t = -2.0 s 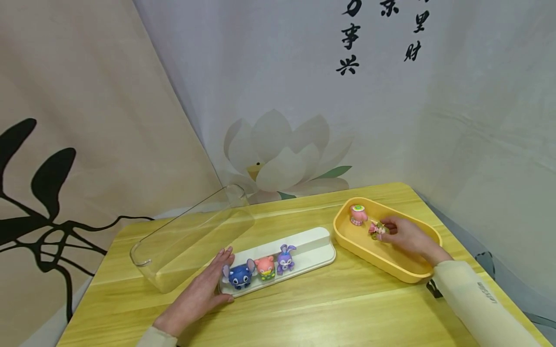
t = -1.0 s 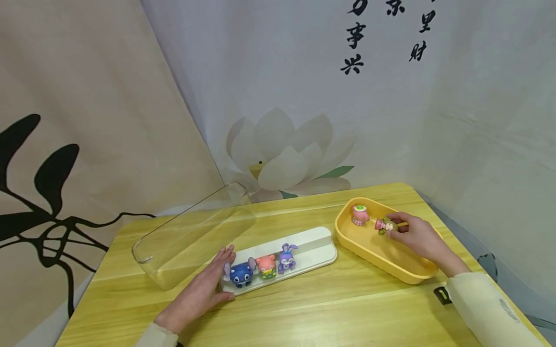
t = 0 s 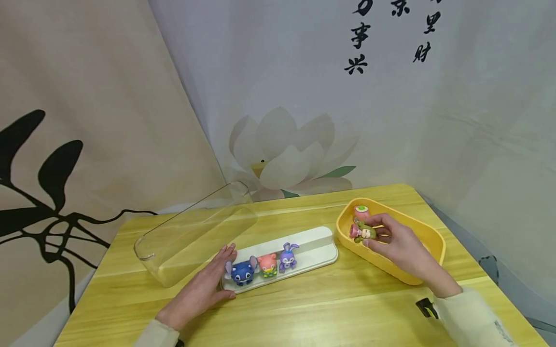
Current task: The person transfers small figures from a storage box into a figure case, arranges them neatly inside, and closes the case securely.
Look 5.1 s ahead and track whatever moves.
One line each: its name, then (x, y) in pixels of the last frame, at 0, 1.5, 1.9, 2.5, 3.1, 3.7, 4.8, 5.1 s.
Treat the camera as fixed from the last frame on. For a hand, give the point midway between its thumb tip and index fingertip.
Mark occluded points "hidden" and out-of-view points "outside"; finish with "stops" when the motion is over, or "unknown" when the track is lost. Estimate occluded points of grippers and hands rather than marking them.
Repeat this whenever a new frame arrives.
olive-haired doll figure in pink dress: (363, 232) (314, 248) (312, 250) (310, 254) (307, 255) stops
right hand: (358, 232) (309, 246) (305, 247) (304, 251) (301, 253) (301, 252) (329, 234) (348, 222)

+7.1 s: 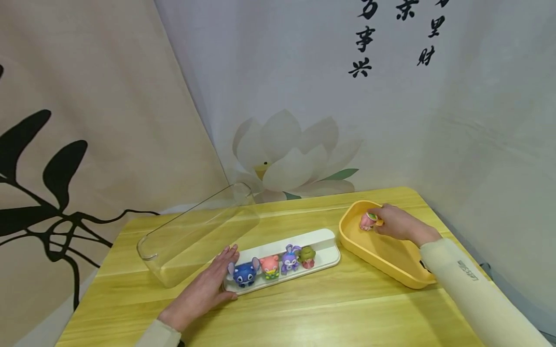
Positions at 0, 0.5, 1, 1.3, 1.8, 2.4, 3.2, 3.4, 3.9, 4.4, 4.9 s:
pink figure with green and white cap: (368, 221) (370, 224) (370, 225) (370, 225) (370, 221) (368, 221) (340, 239) (334, 243) (327, 248) stops
right hand: (365, 222) (362, 223) (360, 223) (362, 224) (364, 221) (362, 222) (336, 239) (331, 243) (323, 248) (318, 251) (323, 246)

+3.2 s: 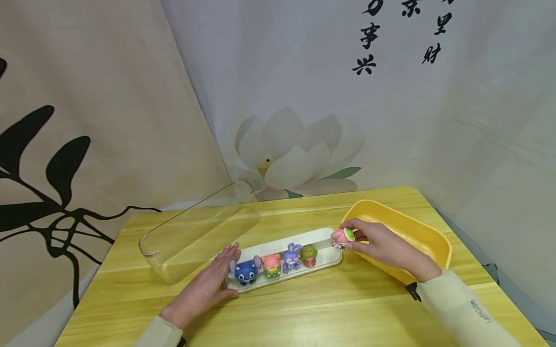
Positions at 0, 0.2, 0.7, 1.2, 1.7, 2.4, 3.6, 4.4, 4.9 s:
pink figure with green and white cap: (342, 238) (337, 242) (330, 247) stops
clear plastic case lid: (201, 231) (201, 231) (201, 231) (201, 231) (201, 231) (201, 231) (201, 231) (200, 224) (202, 205)
left hand: (234, 271) (234, 271) (234, 271) (234, 271) (234, 272) (215, 271) (151, 245) (158, 244) (153, 234)
right hand: (338, 238) (333, 242) (326, 247) (320, 250) (325, 245) (335, 233) (297, 237) (297, 233) (300, 216)

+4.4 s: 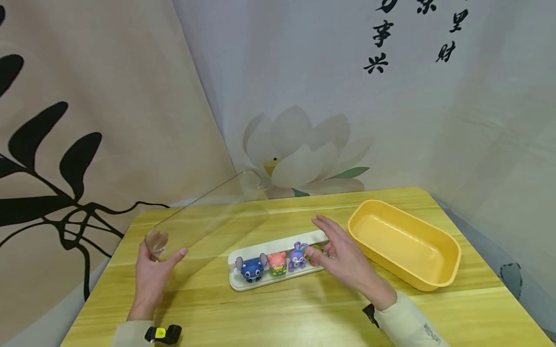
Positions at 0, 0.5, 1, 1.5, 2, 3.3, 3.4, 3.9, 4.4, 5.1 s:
clear plastic case lid: (207, 221) (210, 202) (225, 201) (249, 214) (269, 224) (287, 237) (287, 237) (285, 237) (284, 238) (285, 244)
left hand: (166, 239) (162, 230) (171, 232) (190, 235) (208, 238) (234, 245) (234, 245) (232, 243) (232, 243) (235, 249)
right hand: (304, 233) (307, 216) (308, 198) (316, 197) (332, 208) (341, 222) (341, 221) (337, 222) (334, 227) (331, 229)

